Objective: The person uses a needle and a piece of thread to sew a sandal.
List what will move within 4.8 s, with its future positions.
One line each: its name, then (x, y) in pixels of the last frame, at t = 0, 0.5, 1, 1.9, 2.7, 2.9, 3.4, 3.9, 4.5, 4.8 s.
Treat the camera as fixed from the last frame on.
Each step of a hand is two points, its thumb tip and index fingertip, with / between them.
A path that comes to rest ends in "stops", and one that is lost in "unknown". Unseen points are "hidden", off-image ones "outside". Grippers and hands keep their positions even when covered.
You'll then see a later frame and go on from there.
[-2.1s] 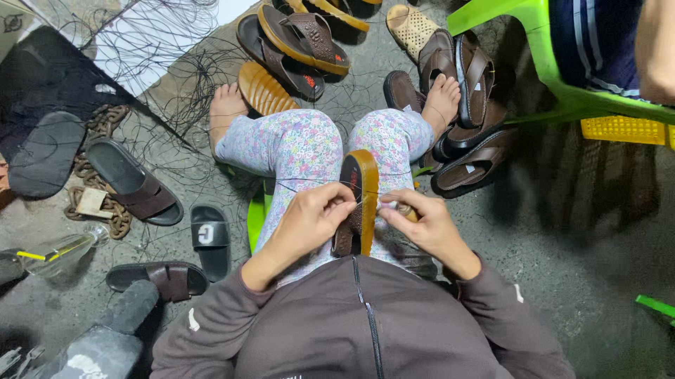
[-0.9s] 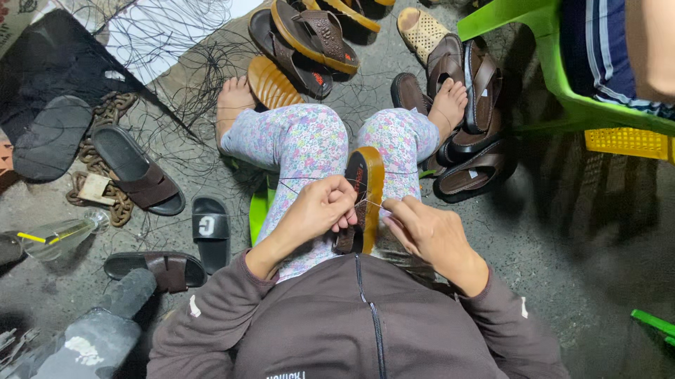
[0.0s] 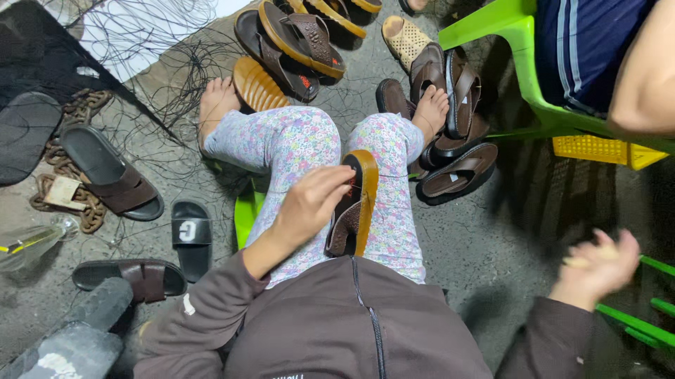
wooden-handled sewing awl needle: (586, 258) (387, 193) (398, 190) (389, 196) (393, 195) (391, 191) (388, 189) (387, 190) (452, 204) (432, 207)
black sewing thread: (395, 181) (369, 190) (369, 157) (299, 175) (348, 188) (348, 188) (346, 193) (356, 194) (396, 198) (388, 194)
left hand: (347, 189)/(352, 173) (353, 196)/(356, 194) (359, 74)/(364, 90) (197, 89)/(183, 104) (371, 171)/(371, 155) (372, 170)/(371, 155) (359, 191)/(353, 181) (351, 191)/(361, 192) (358, 180)/(356, 164) (349, 196)/(351, 194)
right hand: (628, 238)/(620, 235) (375, 192)/(372, 186) (373, 197)/(373, 193) (392, 202)/(372, 186) (409, 206)/(378, 186) (394, 198)/(376, 189) (384, 195)/(376, 190) (391, 195)/(373, 188) (463, 218)/(428, 188) (413, 217)/(406, 193)

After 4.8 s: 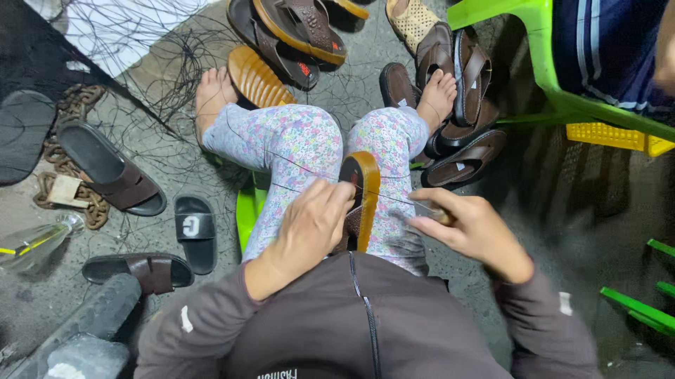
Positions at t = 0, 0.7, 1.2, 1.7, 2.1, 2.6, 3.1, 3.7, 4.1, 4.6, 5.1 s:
wooden-handled sewing awl needle: (436, 214) (387, 217) (481, 205) (638, 247) (393, 197) (402, 187) (417, 190) (396, 195) (393, 193) (396, 190) (390, 186)
black sewing thread: (390, 198) (361, 205) (400, 180) (406, 181) (370, 190) (370, 152) (382, 191) (300, 178) (350, 185) stops
left hand: (349, 203)/(351, 201) (348, 205)/(353, 209) (338, 201)/(340, 210) (341, 189)/(348, 177) (358, 194)/(359, 194) (334, 64)/(345, 69) (362, 203)/(369, 208) (190, 131)/(189, 115) (365, 174)/(374, 151) (372, 173)/(374, 155) (368, 172)/(367, 157)
right hand: (416, 224)/(409, 198) (385, 227)/(375, 209) (484, 188)/(472, 182) (673, 226)/(672, 216) (382, 200)/(381, 187) (378, 195)/(379, 194) (389, 200)/(395, 205) (398, 203)/(383, 182) (396, 202)/(378, 187) (416, 200)/(385, 182) (389, 193)/(377, 186)

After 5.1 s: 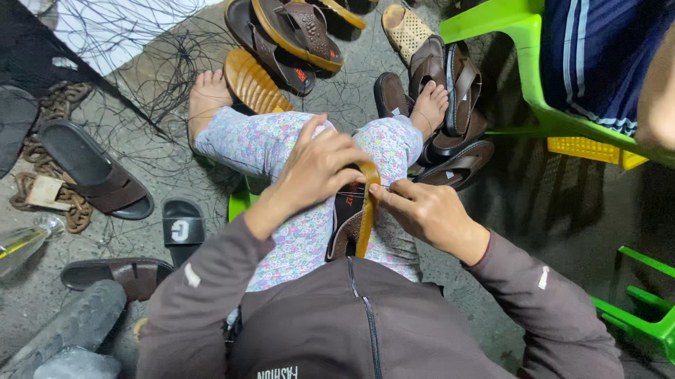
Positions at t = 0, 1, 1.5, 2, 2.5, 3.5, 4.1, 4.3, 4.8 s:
wooden-handled sewing awl needle: (390, 195) (401, 204) (427, 213) (399, 224) (513, 202) (395, 197) (397, 189) (423, 193) (403, 219)
black sewing thread: (351, 193) (360, 195) (386, 200) (367, 210) (403, 189) (365, 191) (366, 154) (389, 197) (292, 174)
left hand: (370, 181)/(367, 166) (358, 201)/(359, 179) (349, 212)/(354, 207) (355, 207)/(356, 212) (340, 209)/(336, 216) (332, 171)/(341, 185) (326, 58)/(330, 92) (375, 187)/(378, 206) (180, 132)/(169, 136)
right hand: (389, 202)/(377, 195) (422, 219)/(389, 194) (402, 218)/(399, 202) (391, 229)/(385, 215) (525, 191)/(514, 181) (377, 197)/(378, 193) (373, 200)/(380, 205) (397, 202)/(394, 196) (407, 222)/(394, 202)

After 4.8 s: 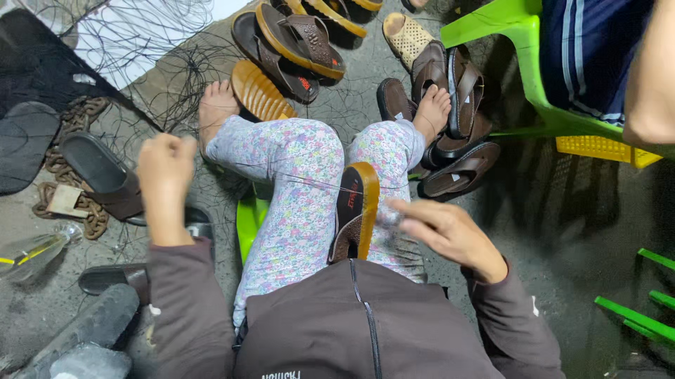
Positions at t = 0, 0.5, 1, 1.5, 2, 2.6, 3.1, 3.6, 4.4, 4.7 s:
wooden-handled sewing awl needle: (401, 219) (394, 201) (395, 195) (388, 188) (390, 191) (391, 192) (392, 190) (390, 195) (397, 200) (442, 207)
black sewing thread: (295, 178) (353, 190) (353, 190) (353, 190) (334, 196) (359, 194) (300, 186) (358, 193) (357, 198) (400, 199)
left hand: (188, 140)/(178, 143) (368, 218)/(366, 162) (373, 213)/(369, 162) (376, 207)/(366, 161) (308, 210)/(310, 215) (361, 194)/(359, 186) (170, 144)/(181, 138) (352, 195)/(351, 198) (354, 203)/(352, 187) (367, 183)/(361, 177)
right hand: (405, 221)/(391, 202) (395, 208)/(376, 190) (408, 205)/(381, 192) (388, 197)/(377, 190) (392, 197)/(382, 195) (396, 201)/(382, 192) (394, 195)/(382, 192) (398, 203)/(381, 194) (409, 211)/(378, 193) (460, 222)/(424, 194)

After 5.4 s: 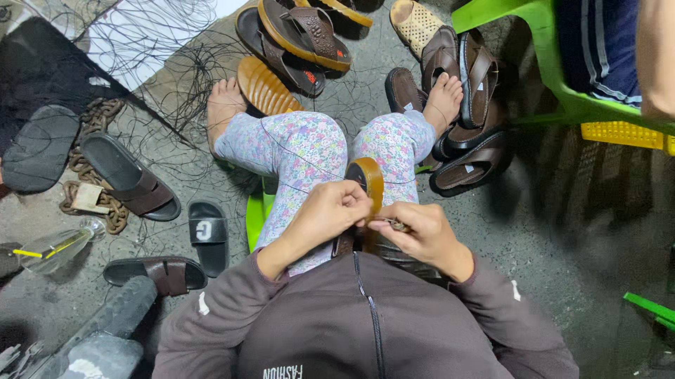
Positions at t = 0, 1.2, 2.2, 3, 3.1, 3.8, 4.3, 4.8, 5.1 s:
wooden-handled sewing awl needle: (395, 224) (464, 203) (409, 178) (400, 189) (399, 189) (401, 183) (392, 178) (393, 183) (398, 185)
black sewing thread: (370, 217) (401, 179) (384, 145) (309, 181) (315, 182) (292, 180) (292, 180) (359, 197) (365, 183)
left hand: (371, 204)/(366, 210) (347, 188)/(361, 177) (352, 64)/(360, 83) (189, 141)/(178, 144) (215, 140)/(200, 133) (384, 202)/(369, 161) (384, 199)/(366, 160) (353, 207)/(360, 212) (358, 188)/(368, 174)
right hand: (376, 225)/(375, 218) (448, 204)/(457, 177) (382, 190)/(385, 187) (407, 195)/(385, 179) (405, 196)/(383, 183) (419, 191)/(387, 182) (390, 184)/(381, 183) (394, 184)/(384, 183) (406, 189)/(383, 182)

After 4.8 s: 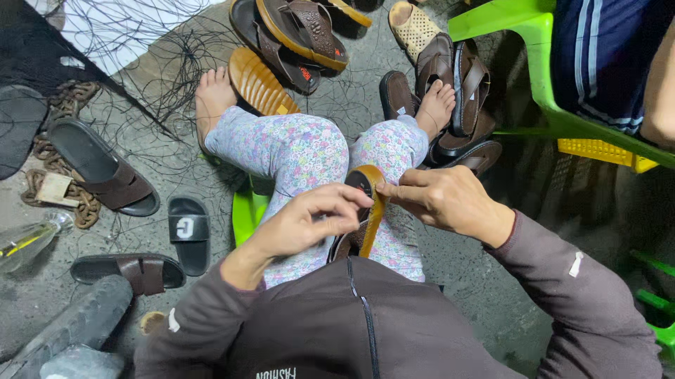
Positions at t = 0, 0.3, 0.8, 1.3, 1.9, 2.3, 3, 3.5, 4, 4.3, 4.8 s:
wooden-handled sewing awl needle: (394, 193) (398, 195) (444, 197) (422, 198) (426, 181) (426, 189) (397, 211) (571, 214) (432, 215) (400, 188) (406, 185)
black sewing thread: (359, 205) (363, 190) (402, 193) (382, 192) (385, 186) (384, 191) (365, 198) (407, 190) (394, 191) (378, 188) (357, 176)
left hand: (354, 217)/(361, 222) (357, 195)/(368, 181) (364, 171)/(361, 161) (365, 205)/(363, 201) (367, 192)/(365, 195) (368, 189)/(364, 192) (359, 196)/(358, 203) (342, 196)/(340, 205) (364, 198)/(359, 182) (360, 203)/(347, 210) (277, 144)/(294, 164)
right hand: (395, 194)/(385, 192) (406, 199)/(384, 190) (459, 212)/(428, 187) (393, 199)/(395, 189) (409, 191)/(405, 188) (408, 201)/(403, 197) (399, 219)/(390, 206) (580, 204)/(577, 218) (406, 212)/(416, 185) (387, 191)/(388, 179) (382, 189)/(384, 185)

